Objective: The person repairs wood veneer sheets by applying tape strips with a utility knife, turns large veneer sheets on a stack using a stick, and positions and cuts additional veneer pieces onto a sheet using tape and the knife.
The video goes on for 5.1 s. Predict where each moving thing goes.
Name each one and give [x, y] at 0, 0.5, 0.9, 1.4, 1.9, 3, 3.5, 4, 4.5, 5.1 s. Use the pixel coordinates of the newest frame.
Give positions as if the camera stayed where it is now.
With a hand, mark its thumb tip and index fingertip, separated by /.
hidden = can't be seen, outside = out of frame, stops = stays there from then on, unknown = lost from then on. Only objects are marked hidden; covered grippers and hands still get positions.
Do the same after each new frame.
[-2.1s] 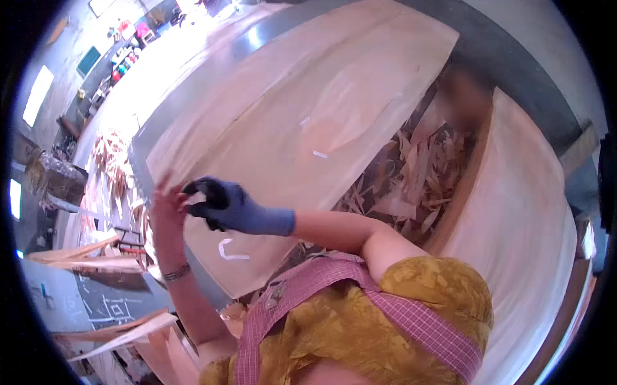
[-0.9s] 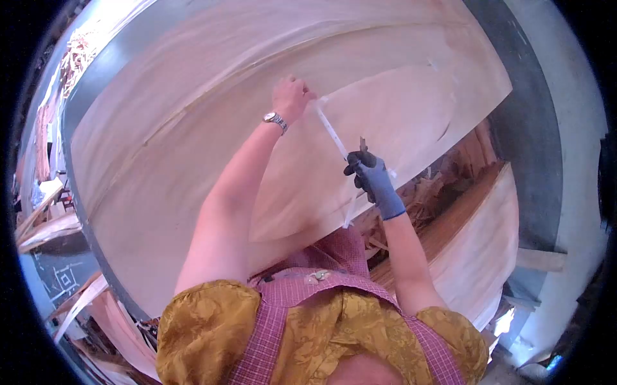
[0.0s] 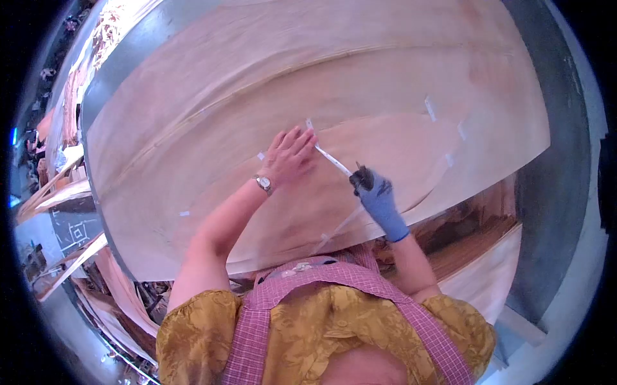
utility knife: [362, 173] [345, 11] outside outside outside [237, 4] [245, 9] [332, 152] [196, 284] [214, 316]
long white tape strip: [335, 163] [336, 41] [312, 34] [327, 41] [368, 21] hidden [302, 5] [272, 183] [202, 295] [270, 291]
left hand: [310, 161]/[315, 139] [309, 163]/[317, 136] [268, 43]/[267, 25] [299, 11]/outside outside [246, 12]/[226, 6] [252, 17]/[240, 7] [212, 113]/[190, 96] [242, 304]/[238, 304] [244, 300]/[246, 298]
right hand: [352, 180]/[354, 179] [331, 26]/[335, 33] outside [323, 6]/[329, 10] outside [235, 10]/[243, 5] [253, 12]/[254, 10] [298, 167]/[304, 160] [206, 297]/[205, 294] [217, 319]/[213, 314]

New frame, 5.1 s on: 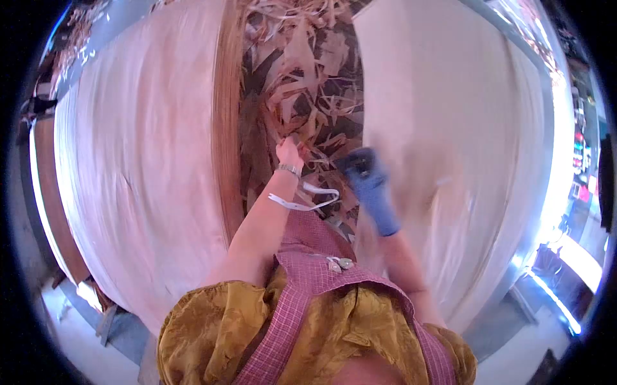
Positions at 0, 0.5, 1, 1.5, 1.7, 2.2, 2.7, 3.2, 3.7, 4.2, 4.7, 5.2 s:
utility knife: [352, 162] [437, 77] [437, 82] outside outside outside outside outside [579, 84] [521, 338] [464, 276] [497, 226]
long white tape strip: [308, 200] [211, 172] [243, 61] outside outside outside outside hidden outside outside [454, 37] [429, 33]
curled veneer scrap: hidden hidden outside outside outside outside outside outside [459, 17] [440, 191] [465, 164] [456, 152]
left hand: [289, 138]/[287, 138] [212, 104]/[215, 104] [275, 6]/[277, 9] outside outside outside outside unknown
right hand: [345, 166]/[354, 158] [432, 71]/[438, 75] [434, 77]/[439, 80] outside outside outside outside outside [562, 66]/[570, 77] [518, 325]/[516, 328] [461, 272]/[461, 271] [495, 226]/[501, 222]

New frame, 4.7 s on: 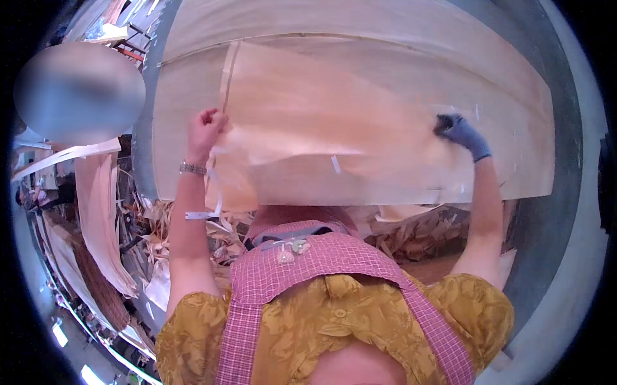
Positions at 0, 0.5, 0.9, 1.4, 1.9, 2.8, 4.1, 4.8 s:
utility knife: [443, 123] [381, 109] [243, 114] [275, 146] [410, 132] [400, 165] [342, 121] [258, 191]
long white tape strip: [202, 215] [207, 216] [215, 218] [244, 198] [251, 194] [242, 193] [203, 287] [220, 249]
curled veneer scrap: [318, 114] [306, 127] [309, 130] [309, 130] [309, 130] [309, 130] [247, 180] [253, 284]
left hand: [223, 116]/[220, 110] [224, 133]/[219, 128] [220, 131]/[211, 122] [251, 118]/[233, 105] [256, 120]/[227, 101] [261, 122]/[228, 100] [201, 212]/[197, 204] [171, 111]/[181, 105]
right hand: [437, 131]/[437, 123] [381, 113]/[377, 100] [247, 122]/[252, 113] [284, 154]/[283, 147] [413, 134]/[411, 132] [402, 173]/[404, 165] [337, 126]/[343, 130] [253, 222]/[241, 202]

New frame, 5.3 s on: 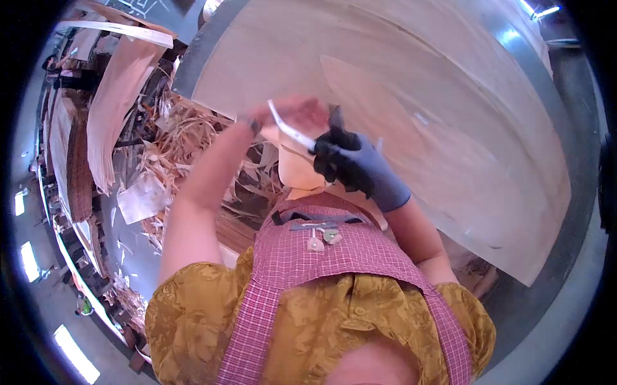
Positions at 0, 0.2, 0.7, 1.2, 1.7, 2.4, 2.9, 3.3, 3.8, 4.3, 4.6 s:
utility knife: [335, 123] [364, 102] [400, 94] [361, 49] [354, 73] [423, 126] [424, 134] [427, 155] [431, 141] [401, 139] [375, 88]
long white tape strip: [292, 132] [335, 109] [355, 117] [334, 62] [338, 74] [406, 115] [407, 128] [413, 152] [417, 137] [382, 124] [349, 80]
curled veneer scrap: [304, 175] [316, 175] [287, 175] [350, 201] stops
left hand: [316, 104]/[325, 110] [321, 182]/[333, 167] [251, 194]/[255, 188] [288, 108]/[288, 100] [318, 67]/[338, 57] [314, 61]/[328, 54] [386, 128]/[402, 114] [401, 153]/[415, 142] [375, 148]/[391, 137] [371, 98]/[369, 98] [338, 63]/[330, 60]
right hand: [322, 141]/[313, 149] [343, 109]/[335, 114] [377, 93]/[371, 93] [346, 51]/[342, 53] [345, 72]/[338, 80] [411, 127]/[406, 130] [414, 137]/[411, 142] [416, 153]/[411, 159] [420, 144]/[414, 142] [394, 143]/[389, 144] [363, 93]/[362, 98]

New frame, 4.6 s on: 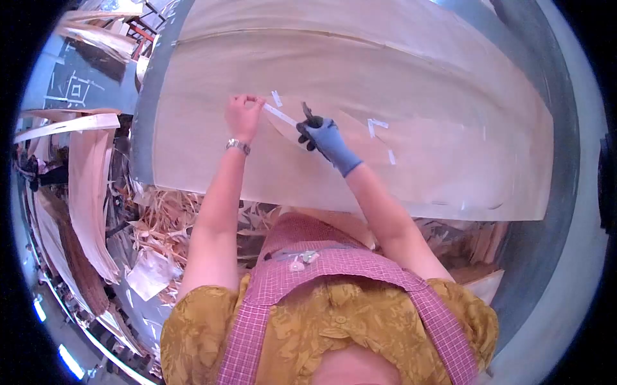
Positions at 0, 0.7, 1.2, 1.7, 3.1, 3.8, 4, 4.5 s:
utility knife: [308, 115] [300, 122] [309, 148] [359, 144] [165, 160] [136, 104] hidden hidden
long white tape strip: [281, 116] [282, 125] [296, 144] hidden hidden hidden hidden hidden
large veneer sheet: [352, 91] [352, 91] [352, 91] [352, 91] [352, 91] [352, 91] [352, 91] [241, 27]
left hand: [263, 101]/[255, 101] [264, 118]/[254, 98] [288, 163]/[293, 145] [287, 164]/[295, 144] [167, 81]/[170, 64] [133, 44]/[138, 21] [173, 16]/outside [189, 1]/outside
right hand: [298, 126]/[300, 129] [293, 131]/[296, 133] [309, 155]/[317, 153] [351, 152]/[364, 149] [161, 164]/[169, 158] [132, 102]/[139, 101] [116, 91]/[128, 86] [123, 89]/[134, 87]

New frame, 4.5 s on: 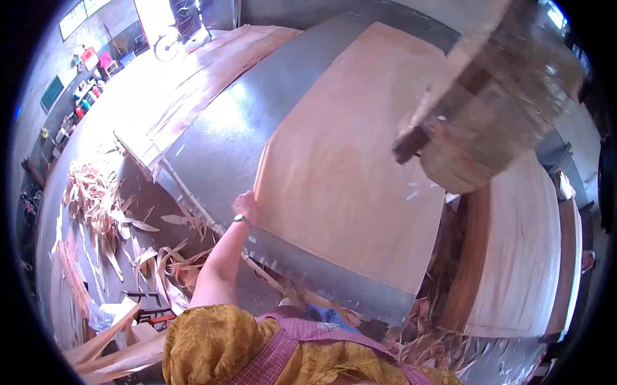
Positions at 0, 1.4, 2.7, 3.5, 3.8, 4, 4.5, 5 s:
utility knife: hidden [381, 279] [553, 310] [547, 316] [538, 321] [534, 322] [526, 323] [516, 325]
large veneer sheet: [357, 154] [400, 172] [547, 255] [546, 266] [539, 266] [534, 265] [527, 268] [513, 286]
left hand: [255, 201]/[253, 197] [261, 207]/[256, 208] [513, 278]/[509, 278] [500, 305]/[498, 307] [496, 314]/[494, 316] [492, 317]/[490, 318] [487, 315]/[486, 315] [484, 317]/[481, 319]
right hand: [311, 311]/[316, 297] [376, 279]/[383, 272] [551, 309]/[548, 312] [546, 314]/[543, 316] [537, 319]/[535, 321] [533, 320]/[531, 321] [526, 320]/[524, 321] [516, 323]/[515, 322]

